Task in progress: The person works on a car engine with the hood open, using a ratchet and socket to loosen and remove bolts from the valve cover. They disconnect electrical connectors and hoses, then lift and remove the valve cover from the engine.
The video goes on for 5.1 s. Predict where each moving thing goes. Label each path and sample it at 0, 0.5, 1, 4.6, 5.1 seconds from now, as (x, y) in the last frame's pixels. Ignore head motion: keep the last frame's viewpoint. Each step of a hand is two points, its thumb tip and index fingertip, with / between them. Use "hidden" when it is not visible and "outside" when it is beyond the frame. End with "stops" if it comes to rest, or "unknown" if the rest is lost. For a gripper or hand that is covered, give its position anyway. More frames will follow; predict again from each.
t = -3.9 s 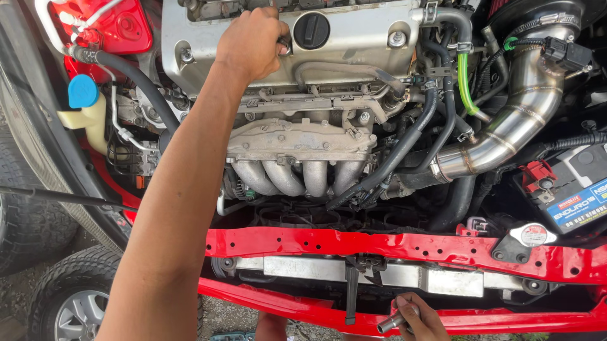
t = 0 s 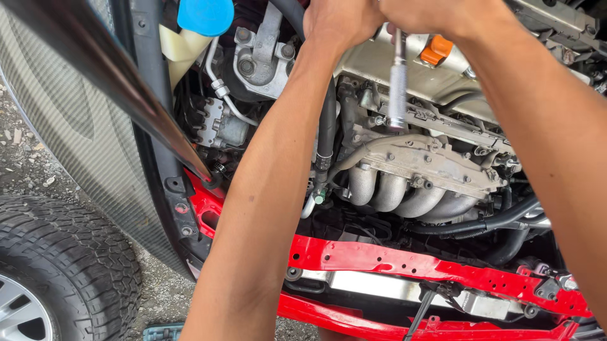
chrome ratchet with socket: hidden (465, 65) (544, 103) (541, 156) (520, 148)
left hand: (384, 12)/(372, 6) (383, 13)/(365, 8) (372, 28)/(355, 21) (534, 89)/(515, 86) (546, 89)/(532, 82)

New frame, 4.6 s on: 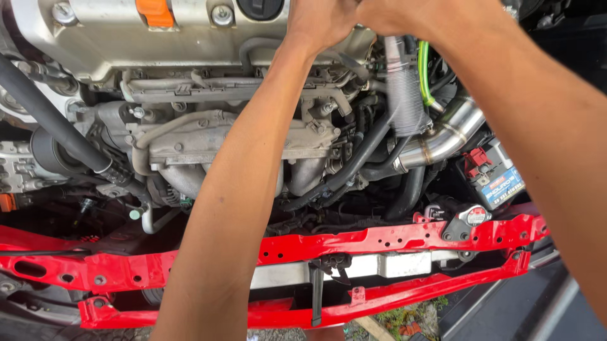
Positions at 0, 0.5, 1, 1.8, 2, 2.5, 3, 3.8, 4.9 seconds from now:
chrome ratchet with socket: (402, 81) (380, 78) (366, 76) outside outside outside outside (439, 41) (483, 38)
left hand: (366, 3)/(351, 7) outside unknown
right hand: (382, 7)/(392, 15) (381, 4)/(393, 12) outside/(377, 12) (411, 7)/outside (411, 8)/outside outside outside (423, 7)/outside (431, 12)/outside

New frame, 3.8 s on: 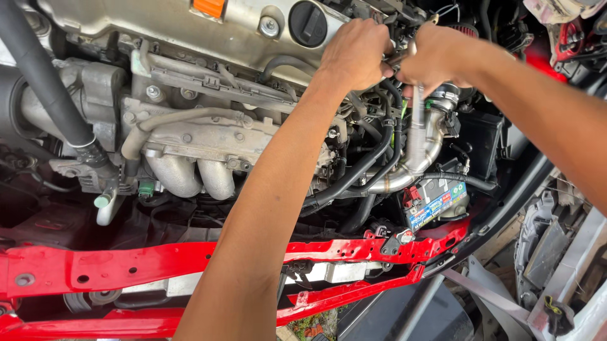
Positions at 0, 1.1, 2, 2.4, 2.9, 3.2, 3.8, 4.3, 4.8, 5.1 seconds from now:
chrome ratchet with socket: (416, 109) (445, 118) (432, 115) (419, 108) (454, 111) (463, 119) (458, 49) (456, 34) (404, 59) (404, 65)
left hand: (387, 73)/(381, 57) (376, 74)/(371, 68) (383, 71)/(382, 64) (379, 67)/(382, 63) (393, 69)/(393, 57) (396, 71)/(396, 54) (394, 76)/(390, 61) (389, 73)/(385, 55) (393, 71)/(396, 56) (395, 77)/(392, 57)
right hand: (414, 82)/(423, 56) (417, 87)/(420, 57) (421, 88)/(437, 65) (412, 82)/(414, 70) (422, 85)/(424, 59) (423, 87)/(432, 44) (424, 65)/(413, 44) (421, 60)/(411, 43) (425, 84)/(426, 39) (411, 77)/(416, 61)

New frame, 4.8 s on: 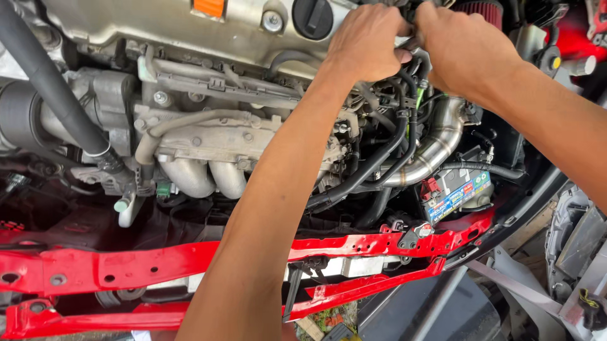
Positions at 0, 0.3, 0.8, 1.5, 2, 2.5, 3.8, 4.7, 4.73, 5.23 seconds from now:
chrome ratchet with socket: (417, 42) (418, 49) (410, 38) (458, 232) hidden hidden outside outside outside hidden
short black socket: hidden hidden hidden (380, 52) (353, 53) (240, 304) outside outside outside hidden
pliers with olive handles: hidden hidden hidden hidden hidden hidden hidden (190, 307) (188, 310) (245, 300)
left hand: (405, 56)/(408, 40) (407, 62)/(404, 40) (384, 62)/(389, 48) (384, 58)/(386, 50) (367, 57)/(363, 51) (245, 300)/(246, 286) outside outside/(169, 339) outside/(168, 340) outside/(214, 338)
right hand: (440, 67)/(441, 18) (426, 61)/(431, 43) (401, 54)/(414, 41) (430, 240)/(433, 227) (353, 308)/(359, 305) unknown

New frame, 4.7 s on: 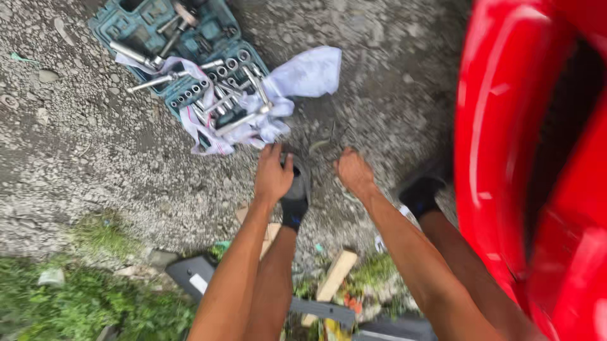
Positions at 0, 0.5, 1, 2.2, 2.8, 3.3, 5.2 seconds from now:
pliers with olive handles: (324, 143) (538, 247) outside outside hidden hidden outside
left hand: (291, 152)/(282, 142) outside outside outside outside outside outside
right hand: (328, 154)/(345, 149) (517, 301)/(488, 285) outside unknown

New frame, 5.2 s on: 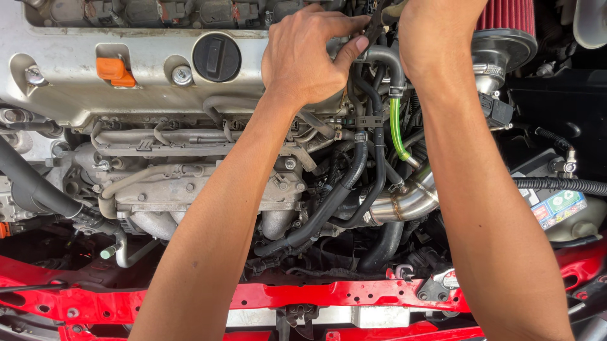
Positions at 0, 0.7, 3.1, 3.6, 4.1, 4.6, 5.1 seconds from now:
pliers with olive handles: (383, 17) (369, 31) hidden hidden hidden (437, 17) (479, 8)
metal spring hose clamp: hidden (359, 54) hidden hidden hidden (381, 55) (382, 54)
left hand: (361, 39)/(363, 23) (346, 47)/(358, 31) (361, 71)/(359, 46) (367, 73)/(365, 44) (373, 74)/(368, 45) (374, 75)/(373, 45) (363, 73)/(368, 35)

